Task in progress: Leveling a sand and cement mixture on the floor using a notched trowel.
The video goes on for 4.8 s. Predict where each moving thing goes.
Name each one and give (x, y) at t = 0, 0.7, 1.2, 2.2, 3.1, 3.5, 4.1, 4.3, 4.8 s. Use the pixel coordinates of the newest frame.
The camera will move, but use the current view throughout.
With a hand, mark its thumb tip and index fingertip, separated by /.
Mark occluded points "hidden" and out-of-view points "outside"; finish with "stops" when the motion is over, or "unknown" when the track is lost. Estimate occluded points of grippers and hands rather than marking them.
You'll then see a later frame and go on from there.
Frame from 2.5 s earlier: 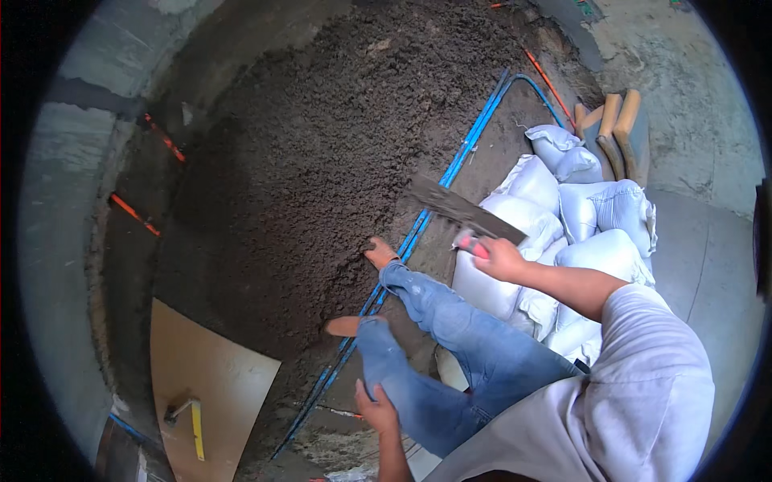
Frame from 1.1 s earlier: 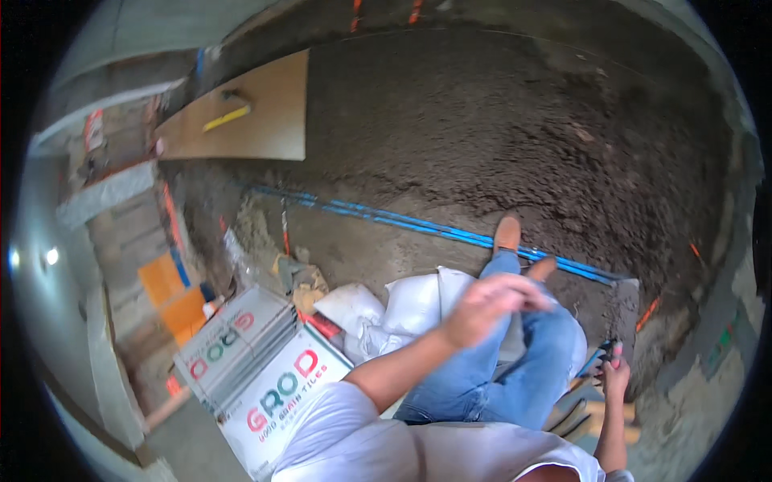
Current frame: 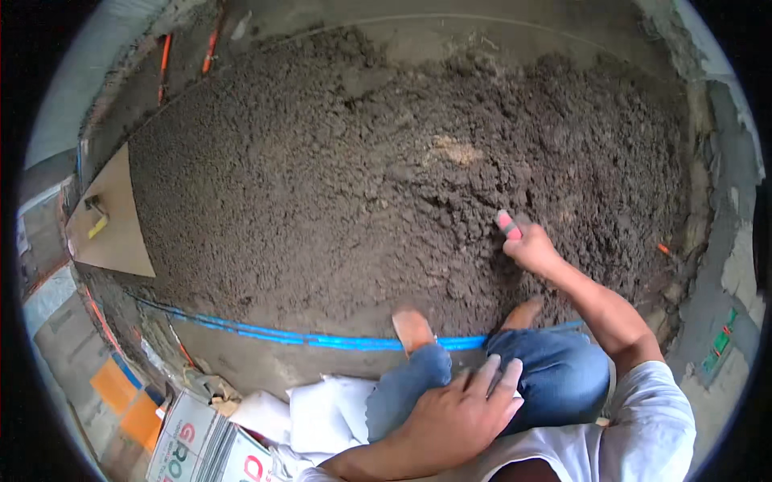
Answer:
notched trowel with pink handle: (504, 217) (492, 229) (541, 254) (510, 131) (464, 72) (443, 109) (411, 69) (369, 74) (420, 57)
left hand: (514, 404)/(513, 364) (359, 323)/(364, 322) (431, 320)/(432, 319) (429, 317)/(434, 329) (441, 313)/(441, 327) (432, 336)/(434, 350) (421, 335)/(428, 344) (430, 338)/(429, 346) (429, 320)/(432, 339)
right hand: (509, 245)/(514, 243) (528, 258)/(522, 230) (552, 291)/(557, 290) (523, 176)/(528, 189) (443, 110)/(448, 103) (421, 151)/(427, 152) (396, 121)/(400, 109) (381, 123)/(385, 115) (400, 87)/(407, 89)

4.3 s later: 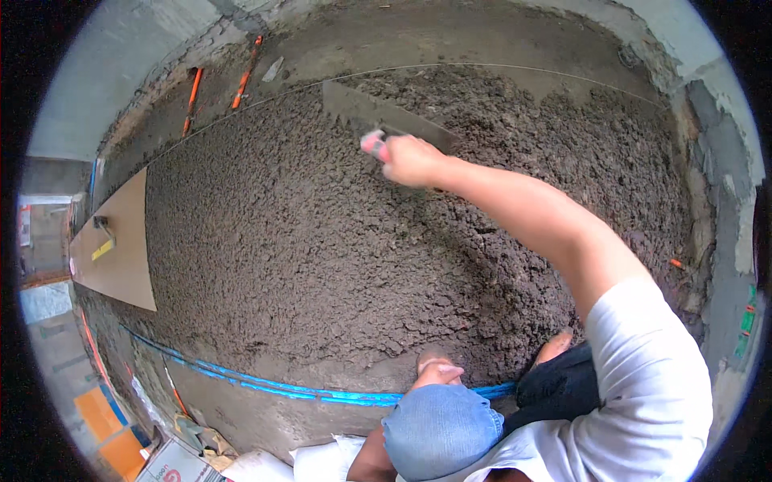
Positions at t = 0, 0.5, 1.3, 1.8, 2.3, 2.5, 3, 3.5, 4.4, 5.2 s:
notched trowel with pink handle: (384, 122) (429, 104) (440, 171) (417, 158) (348, 238) (336, 195) (331, 192) (442, 110) (477, 219) (618, 270)
left hand: (449, 398)/(448, 406) (449, 376)/(454, 395) (451, 372)/(453, 386) (462, 366)/(460, 376) (464, 367)/(459, 377) (465, 368)/(459, 379) (460, 369)/(458, 383) (457, 368)/(463, 387) (450, 378)/(450, 385) (430, 373)/(429, 378)
right hand: (396, 168)/(398, 162) (412, 132)/(418, 135) (456, 228)/(458, 219) (432, 195)/(432, 184) (392, 266)/(390, 257) (358, 238)/(368, 224) (348, 231)/(367, 218) (429, 139)/(451, 144) (503, 250)/(504, 243) (595, 288)/(599, 291)

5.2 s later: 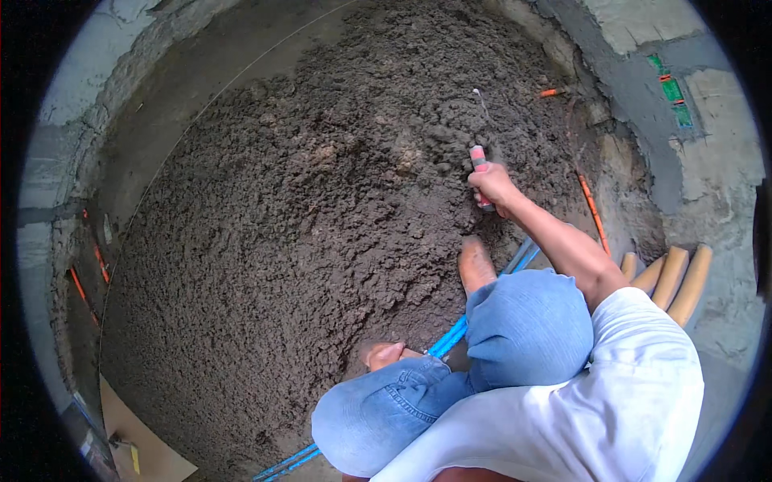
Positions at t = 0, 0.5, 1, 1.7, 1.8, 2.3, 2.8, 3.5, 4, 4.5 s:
notched trowel with pink handle: (480, 147) (370, 173) (325, 131) (409, 88) (393, 102) (217, 196) (409, 107) (442, 84) (310, 104) (570, 133)
left hand: (396, 350)/(399, 355) (388, 356)/(396, 374) (395, 353)/(410, 360) (383, 364)/(394, 371) (396, 356)/(410, 365) (404, 352)/(420, 361) (401, 348)/(408, 350) (408, 347)/(435, 361) (396, 354)/(399, 351) (394, 344)/(399, 345)
right hand: (469, 180)/(475, 181) (369, 202)/(375, 201) (311, 126)/(345, 144) (409, 119)/(414, 116) (396, 133)/(401, 129) (229, 213)/(241, 207) (447, 149)/(450, 140) (432, 109)/(440, 112) (319, 119)/(335, 121) (563, 155)/(564, 157)

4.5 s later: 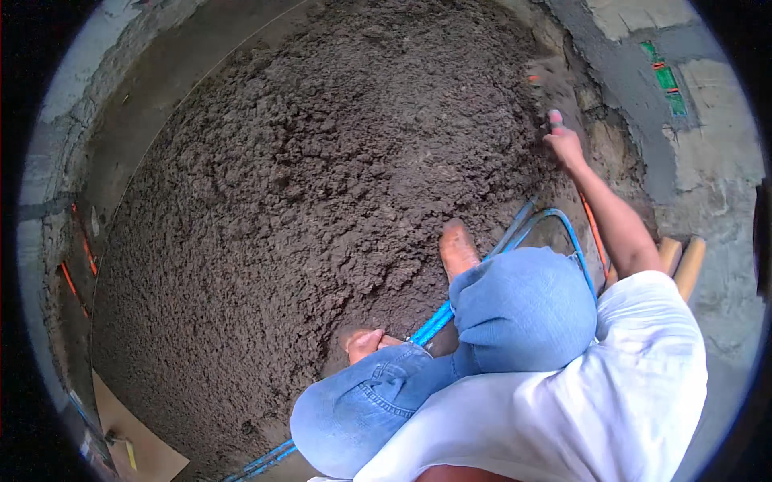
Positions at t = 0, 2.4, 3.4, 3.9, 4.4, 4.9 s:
notched trowel with pink handle: (554, 116) (529, 202) (349, 173) (260, 199) (202, 129) (224, 92)
left hand: (377, 331)/(383, 333) (357, 353)/(357, 350) (380, 331)/(395, 344) (385, 328)/(396, 338) (393, 331)/(406, 345) (398, 323)/(415, 331)
right hand: (546, 138)/(549, 139) (538, 189)/(538, 193) (390, 217)/(391, 206) (296, 243)/(310, 218) (210, 150)/(248, 140) (220, 95)/(251, 106)

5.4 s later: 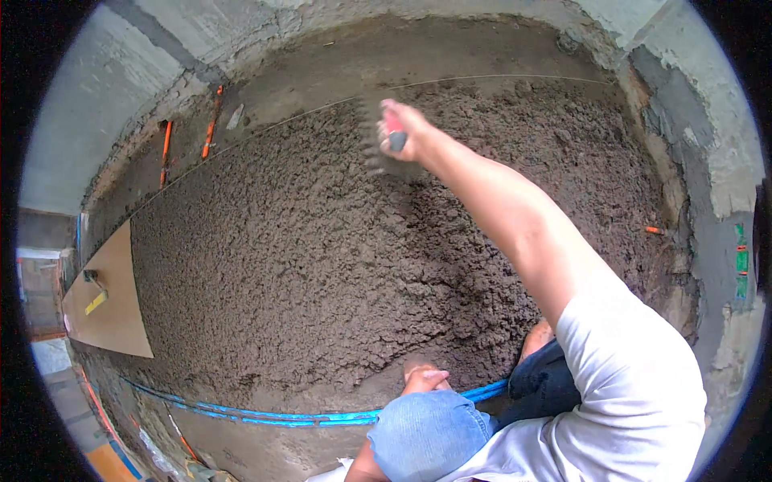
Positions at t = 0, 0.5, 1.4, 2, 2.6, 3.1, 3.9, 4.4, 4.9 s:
notched trowel with pink handle: (391, 135) (491, 123) (429, 154) (395, 166) (354, 129) (395, 135) (337, 129) (364, 125) (367, 136)
left hand: (438, 375)/(442, 388) (444, 386)/(445, 395) (437, 377)/(449, 392) (461, 373)/(467, 387) (452, 378)/(452, 383) (451, 379)/(457, 389) (459, 371)/(463, 384) (447, 388)/(458, 397) (450, 381)/(454, 384)
right hand: (385, 102)/(383, 116) (487, 142)/(500, 162) (425, 187)/(440, 192) (377, 191)/(391, 199) (355, 151)/(382, 150) (385, 166)/(396, 168) (332, 148)/(354, 159) (376, 151)/(395, 157) (356, 168)/(365, 166)

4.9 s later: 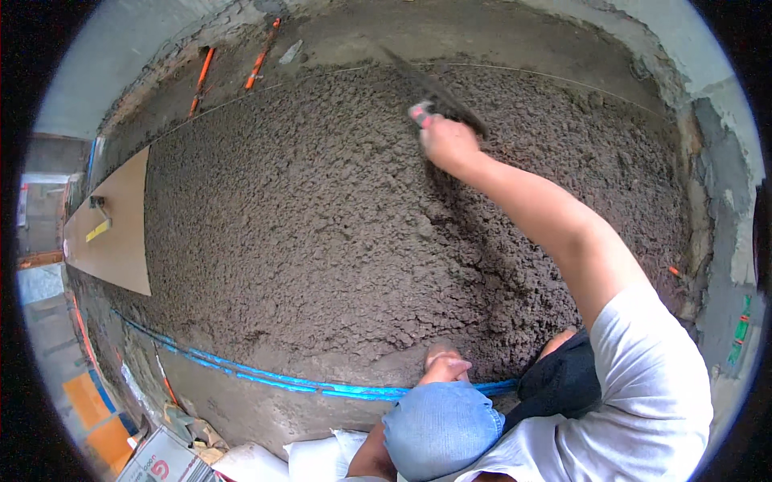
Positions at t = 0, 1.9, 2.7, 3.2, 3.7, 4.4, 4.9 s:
notched trowel with pink handle: (432, 98) (463, 82) (365, 88) (417, 88) (369, 91) (498, 95) (501, 92)
left hand: (460, 373)/(461, 376) (457, 375)/(465, 390) (464, 366)/(465, 382) (459, 371)/(459, 372) (463, 365)/(463, 379) (455, 370)/(455, 386) (445, 387)/(454, 400)
right hand: (413, 129)/(422, 129) (479, 115)/(490, 125) (354, 123)/(359, 119) (398, 105)/(400, 119) (341, 102)/(340, 107) (468, 113)/(473, 122) (511, 122)/(513, 131)

